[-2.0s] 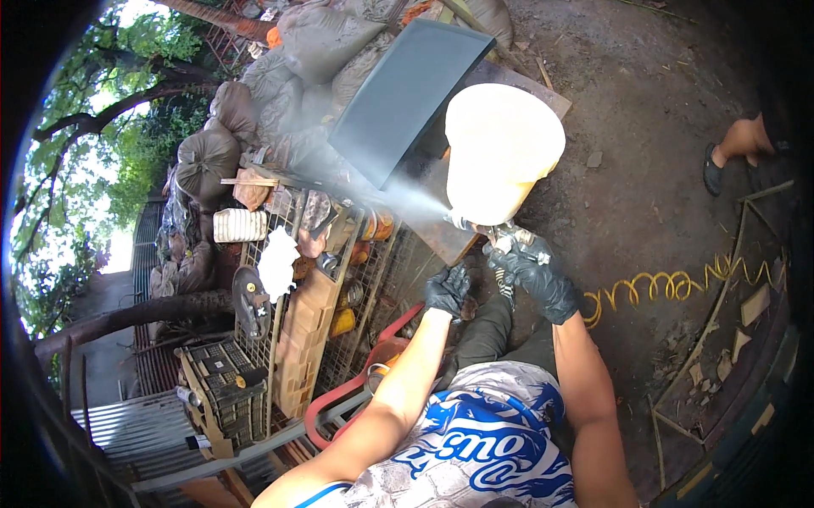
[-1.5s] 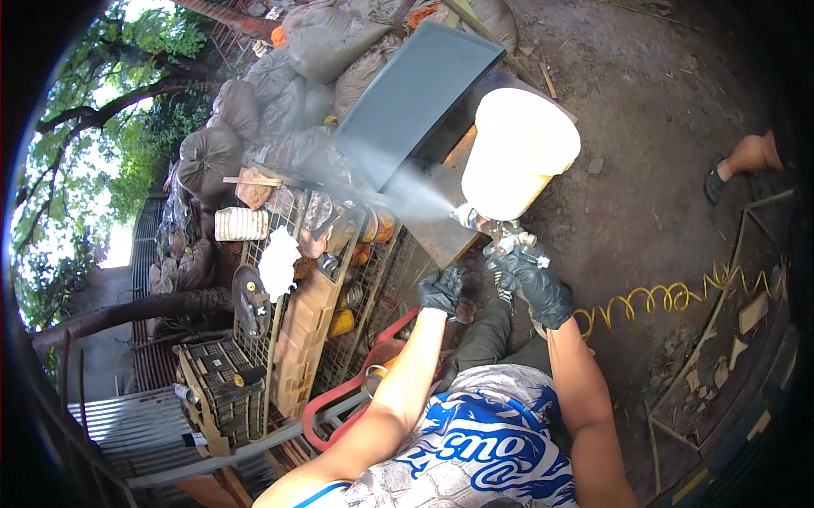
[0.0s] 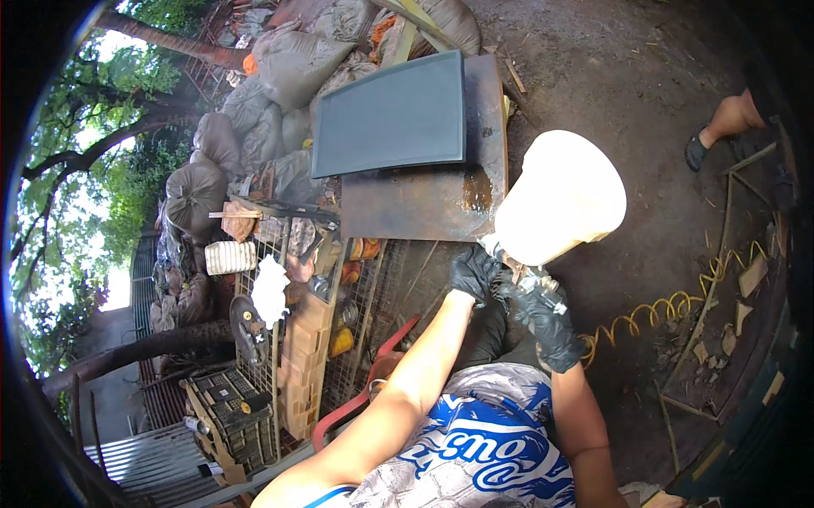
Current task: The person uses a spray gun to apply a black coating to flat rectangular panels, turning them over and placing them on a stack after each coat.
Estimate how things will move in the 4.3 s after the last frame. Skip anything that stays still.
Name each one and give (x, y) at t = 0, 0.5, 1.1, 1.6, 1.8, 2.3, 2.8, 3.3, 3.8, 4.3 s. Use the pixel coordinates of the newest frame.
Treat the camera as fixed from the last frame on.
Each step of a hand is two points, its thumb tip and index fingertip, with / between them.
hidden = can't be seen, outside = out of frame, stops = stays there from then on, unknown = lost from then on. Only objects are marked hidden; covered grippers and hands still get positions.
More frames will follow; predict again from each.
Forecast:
spray gun with white paint cup: (541, 229) (570, 209) (593, 164) (581, 188) (523, 228) (535, 233) (536, 201) (548, 142) (575, 114) (505, 184)
black rectangular panel: (389, 116) (400, 123) (391, 139) (397, 141) (392, 143) (379, 145) (374, 147) (366, 150) stops
paint-stained turntable board: (422, 160) (429, 165) (426, 169) (430, 168) (429, 168) (423, 159) (425, 157) (419, 168) (416, 176) (403, 173)
left hand: (469, 245)/(486, 236) (461, 255)/(481, 244) (420, 271)/(445, 266) (399, 274)/(422, 267) (386, 275)/(409, 267) (403, 263)/(424, 253) (414, 256)/(435, 245) (415, 263)/(435, 256) (402, 275)/(417, 271) (395, 278)/(410, 272)
right hand: (523, 303)/(514, 283) (532, 269)/(523, 263) (556, 232)/(550, 220) (549, 256)/(542, 244) (520, 297)/(507, 283) (522, 304)/(514, 288) (509, 269)/(502, 259) (516, 214)/(508, 206) (533, 173)/(524, 165) (503, 257)/(494, 249)

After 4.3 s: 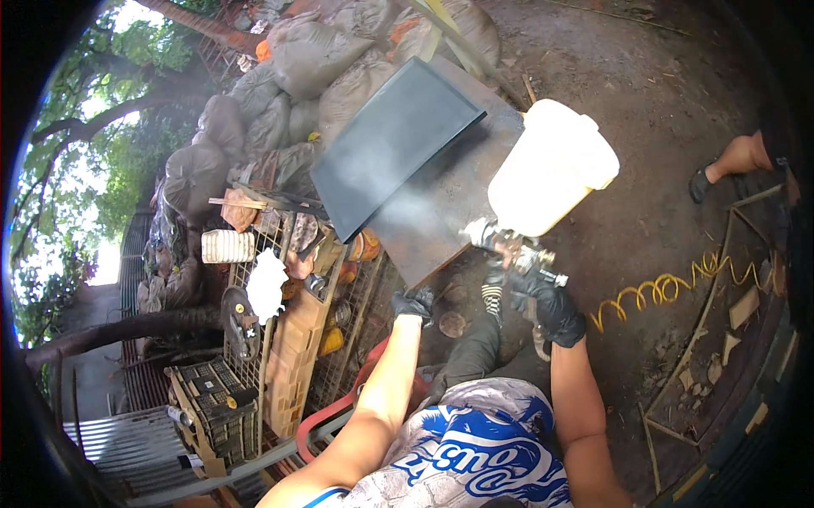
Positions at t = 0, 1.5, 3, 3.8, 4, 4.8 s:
spray gun with white paint cup: (534, 203) (545, 216) (522, 200) (315, 123) (290, 124) (319, 38)
black rectangular panel: (394, 145) (396, 139) (407, 129) (430, 127) stops
paint-stained turntable board: (432, 178) (436, 173) (440, 166) (429, 174) (425, 173) (423, 165)
left hand: (401, 281)/(417, 277) (438, 259)/(457, 254) (388, 268)/(400, 250) (380, 218)/(395, 212) (377, 220)/(392, 213) (377, 227)/(389, 221)
right hand: (523, 276)/(515, 267) (520, 284)/(511, 276) (505, 283)/(505, 271) (324, 186)/(339, 175) (305, 177)/(320, 173) (343, 77)/(356, 78)

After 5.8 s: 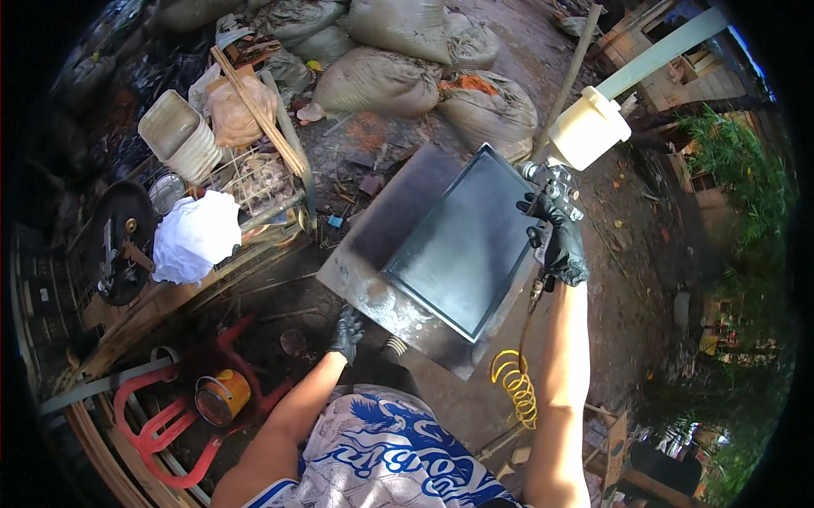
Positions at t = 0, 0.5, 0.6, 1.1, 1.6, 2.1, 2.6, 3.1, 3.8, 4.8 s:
spray gun with white paint cup: (574, 150) (550, 130) (546, 130) (560, 129) (527, 137) (475, 142) (479, 155) (542, 181) (614, 193) (569, 161)
black rectangular panel: (468, 244) (470, 236) (467, 237) (458, 240) (449, 241) (446, 243) (445, 238) (454, 258) (453, 259) (474, 258)
left hand: (347, 305)/(354, 303) (354, 325)/(345, 313) (361, 330)/(355, 318) (368, 324)/(358, 308) (325, 288)/(312, 278) (335, 305)/(330, 294) (350, 323)/(341, 311) (375, 351)/(365, 331) (381, 341)/(382, 334) (338, 316)/(346, 321)
right hand: (539, 190)/(532, 190) (520, 175)/(510, 181) (524, 177)/(513, 183) (534, 175)/(524, 178) (494, 192)/(485, 194) (465, 215)/(460, 217) (458, 230)/(452, 228) (514, 239)/(505, 241) (585, 241)/(582, 237) (547, 206)/(537, 213)

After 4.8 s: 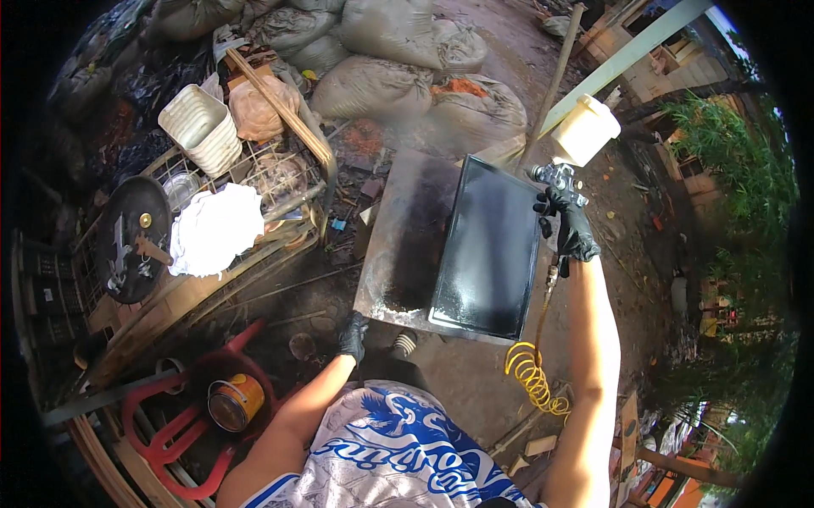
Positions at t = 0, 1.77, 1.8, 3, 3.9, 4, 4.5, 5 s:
spray gun with white paint cup: (574, 151) (541, 182) (536, 182) (597, 199) (527, 233) (516, 243) (577, 229) (611, 237)
black rectangular panel: (488, 250) (460, 252) (458, 251) (465, 248) (464, 260) (467, 262) (478, 251) (491, 250)
left hand: (359, 310)/(366, 315) (388, 328)/(394, 327) (387, 328)/(392, 326) (388, 325)/(391, 321) (405, 323)/(409, 317) (407, 327)/(410, 322) (420, 349)/(424, 338) (357, 322)/(363, 319)
right hand: (558, 189)/(549, 198) (528, 238)/(520, 238) (523, 239)/(514, 239) (576, 244)/(573, 249) (525, 291)/(520, 295) (517, 300)/(513, 306) (555, 287)/(551, 285) (586, 276)/(576, 268)

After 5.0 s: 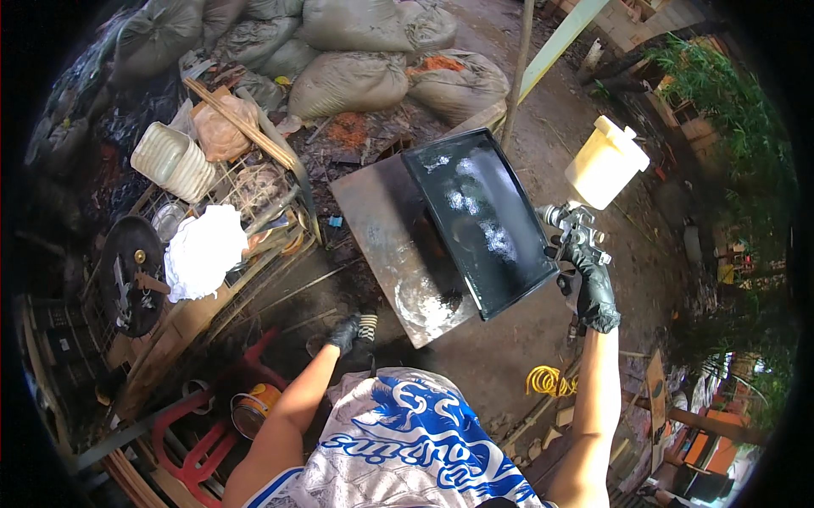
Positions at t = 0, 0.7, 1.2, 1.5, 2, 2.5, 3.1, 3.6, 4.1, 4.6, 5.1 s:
spray gun with white paint cup: (594, 189) (616, 176) (545, 144) (490, 138) (483, 125) (556, 126) (603, 156) (618, 303) (493, 443) (473, 476) (476, 469)
black rectangular panel: (481, 221) (477, 200) (464, 204) (456, 205) (468, 205) (472, 204) (479, 203) (482, 199) (474, 191) stops
paint-stained turntable board: (427, 241) (441, 235) (437, 238) (430, 239) (440, 239) (441, 237) (443, 237) (445, 241) (439, 246) (446, 255) (448, 257)
left hand: (358, 316)/(364, 312) (354, 294)/(350, 288) (391, 326)/(388, 314) (391, 329)/(388, 317) (397, 330)/(394, 315) (390, 323)/(387, 315) (378, 313)/(379, 307) (378, 305)/(376, 306) (373, 299)/(373, 308) (390, 310)/(388, 308) (405, 317)/(400, 310)
right hand: (572, 236)/(561, 229) (597, 215)/(594, 214) (539, 196)/(535, 204) (486, 198)/(482, 202) (477, 181)/(473, 186) (542, 165)/(538, 172) (586, 198)/(579, 199) (563, 337)/(568, 318) (458, 453)/(464, 447) (442, 485)/(448, 481) (447, 480)/(449, 476)

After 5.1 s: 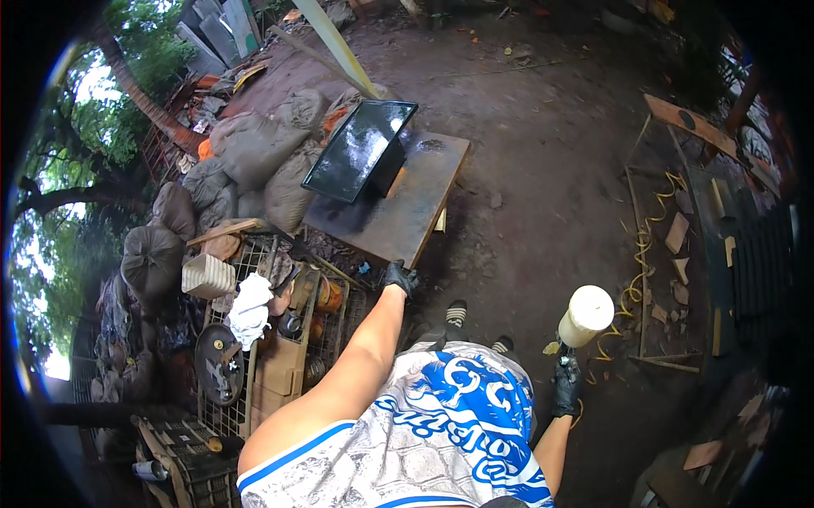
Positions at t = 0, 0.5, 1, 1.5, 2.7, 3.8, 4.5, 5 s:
spray gun with white paint cup: (580, 328) (578, 319) (555, 317) (576, 321) (653, 204) (697, 171) (710, 173) (712, 178)
left hand: (403, 254)/(406, 258) (426, 248)/(434, 249) (436, 263)/(439, 266) (449, 277)/(451, 281) (548, 160)/(555, 162) unknown
right hand: (561, 360)/(562, 356) (554, 352)/(558, 343) (542, 354)/(543, 353) (551, 356)/(553, 353) (649, 236)/(648, 232) (704, 224)/(703, 217) (723, 258)/(723, 251) (730, 281)/(730, 276)

